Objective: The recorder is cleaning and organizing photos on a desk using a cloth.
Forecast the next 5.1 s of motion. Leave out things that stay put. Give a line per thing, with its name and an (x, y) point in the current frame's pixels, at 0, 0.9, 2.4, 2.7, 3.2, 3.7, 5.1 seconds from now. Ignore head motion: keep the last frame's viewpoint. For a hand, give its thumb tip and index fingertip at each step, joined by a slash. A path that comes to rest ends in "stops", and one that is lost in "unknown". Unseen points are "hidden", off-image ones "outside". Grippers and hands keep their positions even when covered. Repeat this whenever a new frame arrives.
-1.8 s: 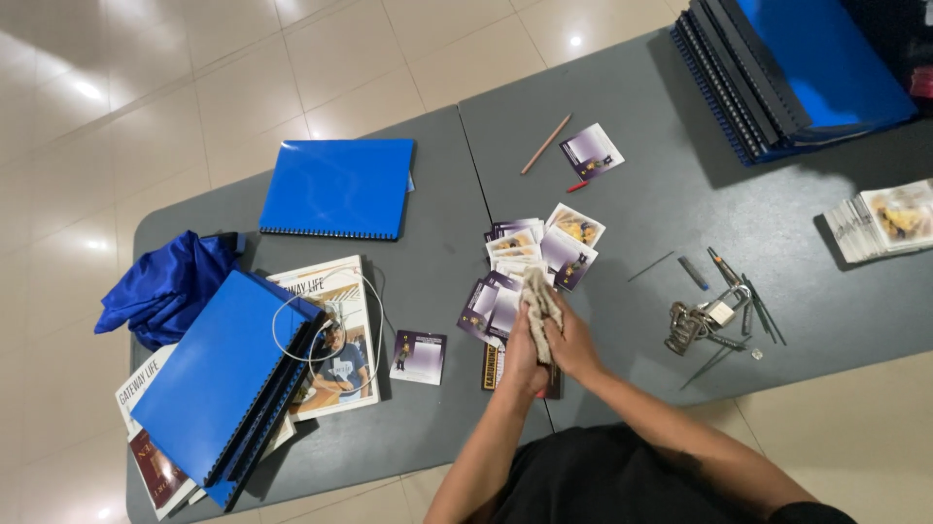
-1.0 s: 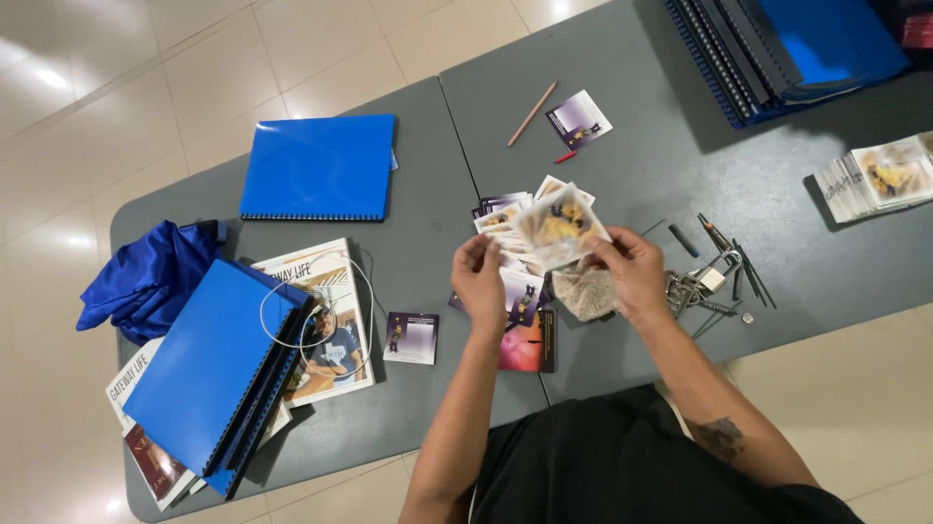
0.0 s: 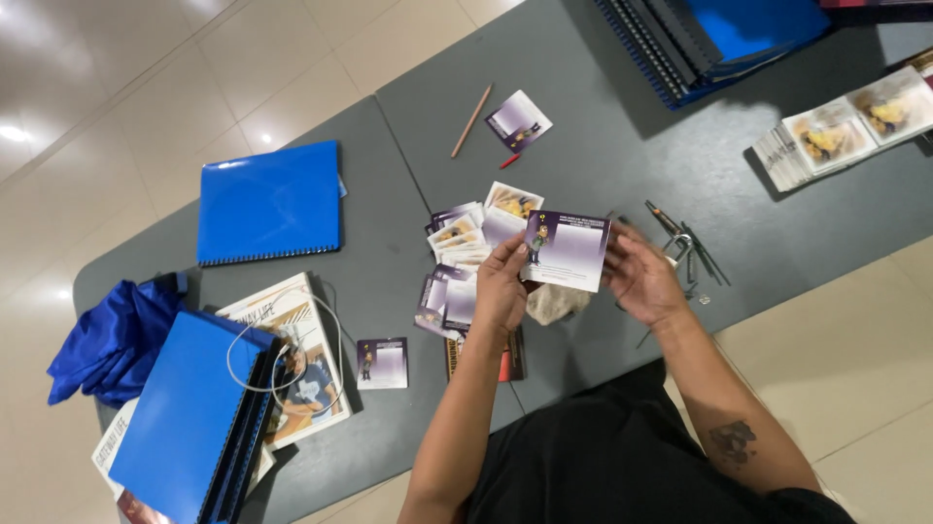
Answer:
beige cleaning cloth: (555, 301) (555, 301) (555, 301) (555, 301) (555, 301) (555, 301) (505, 278)
photo card with purple back: (566, 250) (600, 248) (795, 150) (796, 148) (800, 138) (823, 122) (823, 122)
photo card with purple back: hidden (479, 288) (479, 288) (479, 288) (479, 288) (479, 288) (494, 307)
left hand: (524, 249)/(530, 236) (622, 288)/(605, 252) (762, 170)/(742, 151) (764, 170)/(737, 132) (746, 157)/(716, 137) (542, 224)/(530, 223) (486, 289)/(508, 275)
right hand: (622, 241)/(608, 223) (640, 242)/(631, 237) (817, 163)/(827, 150) (817, 166)/(828, 150) (801, 155)/(816, 133) (615, 210)/(613, 194) (505, 289)/(500, 263)

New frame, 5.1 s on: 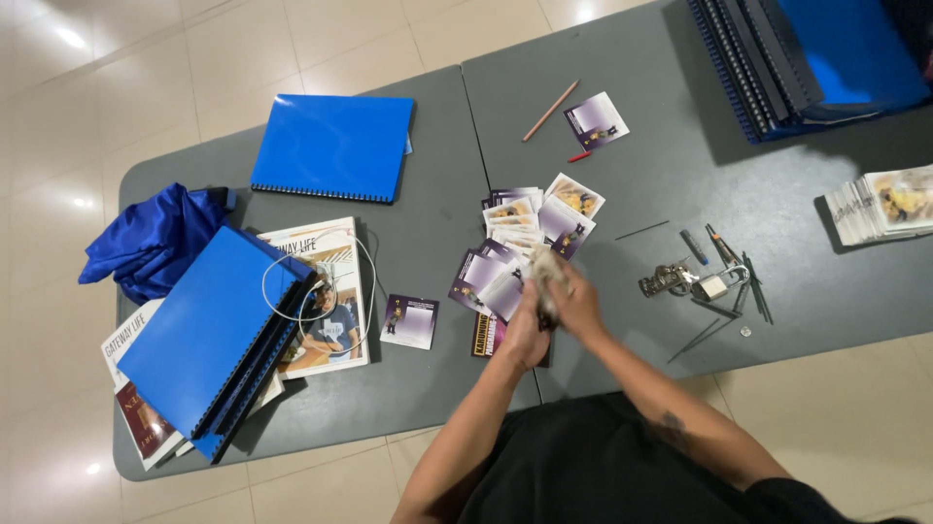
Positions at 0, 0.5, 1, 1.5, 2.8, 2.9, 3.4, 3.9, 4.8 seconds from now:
beige cleaning cloth: (547, 277) (601, 297) (553, 279) (573, 267) (576, 279) stops
photo card with purple back: (535, 298) (552, 293) (540, 302) (574, 306) outside outside (710, 206) (869, 215) (902, 194)
left hand: (526, 281)/(549, 275) (546, 278)/(533, 264) (515, 285)/(549, 274) (563, 291)/(551, 270) (564, 228)/(567, 214) (578, 231)/(571, 207) (658, 225)/(648, 210) (804, 229)/(789, 221) (837, 215)/(822, 208)
right hand: (545, 287)/(545, 261) (593, 278)/(573, 279) (549, 273)/(555, 249) (574, 289)/(582, 261) (641, 240)/(631, 230) (652, 227)/(646, 206) (717, 225)/(718, 211) (868, 233)/(872, 219) (896, 214)/(909, 202)

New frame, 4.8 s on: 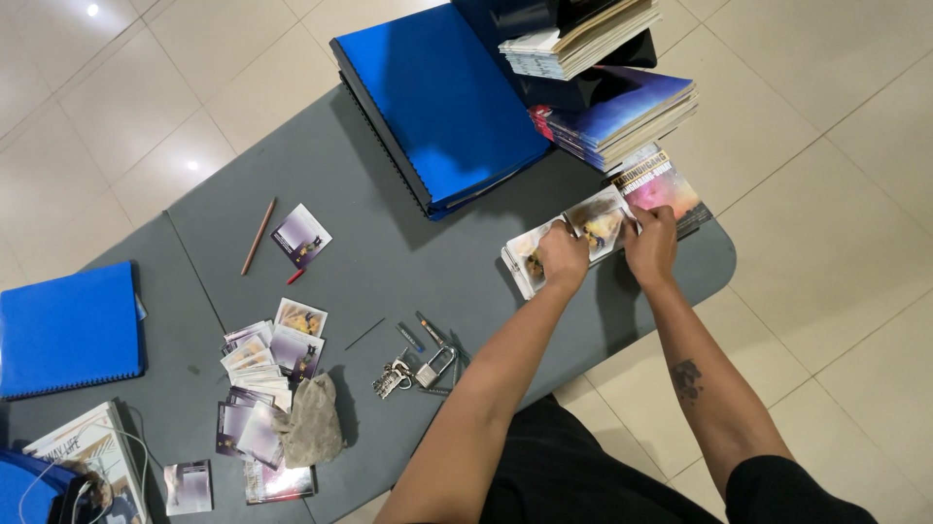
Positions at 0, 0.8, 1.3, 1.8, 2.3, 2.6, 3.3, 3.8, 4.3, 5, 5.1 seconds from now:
beige cleaning cloth: (312, 422) (312, 422) (312, 422) (328, 410) (233, 482) (287, 412) (295, 430) (242, 473) (207, 505) (224, 473) (211, 505)
photo card with purple back: (257, 429) (257, 429) (257, 429) (248, 438) (242, 438) (224, 481) (231, 478) hidden hidden (147, 522) (165, 481)
left hand: (580, 236)/(569, 230) (554, 239)/(547, 235) (350, 334)/(349, 335) (330, 413)/(292, 395) (308, 404)/(320, 386) (287, 412)/(319, 381) (297, 405)/(317, 381) (277, 399)/(304, 364) (279, 399)/(288, 371) (245, 412)/(246, 380) (258, 405)/(271, 373)
right hand: (626, 221)/(633, 207) (593, 217)/(602, 196) (399, 329)/(394, 312) (364, 410)/(354, 366) (301, 449)/(293, 401) (324, 383)/(330, 369) (328, 378)/(329, 366) (285, 436)/(295, 413) (268, 462)/(264, 431) (289, 423)/(298, 387) (274, 454)/(277, 430)

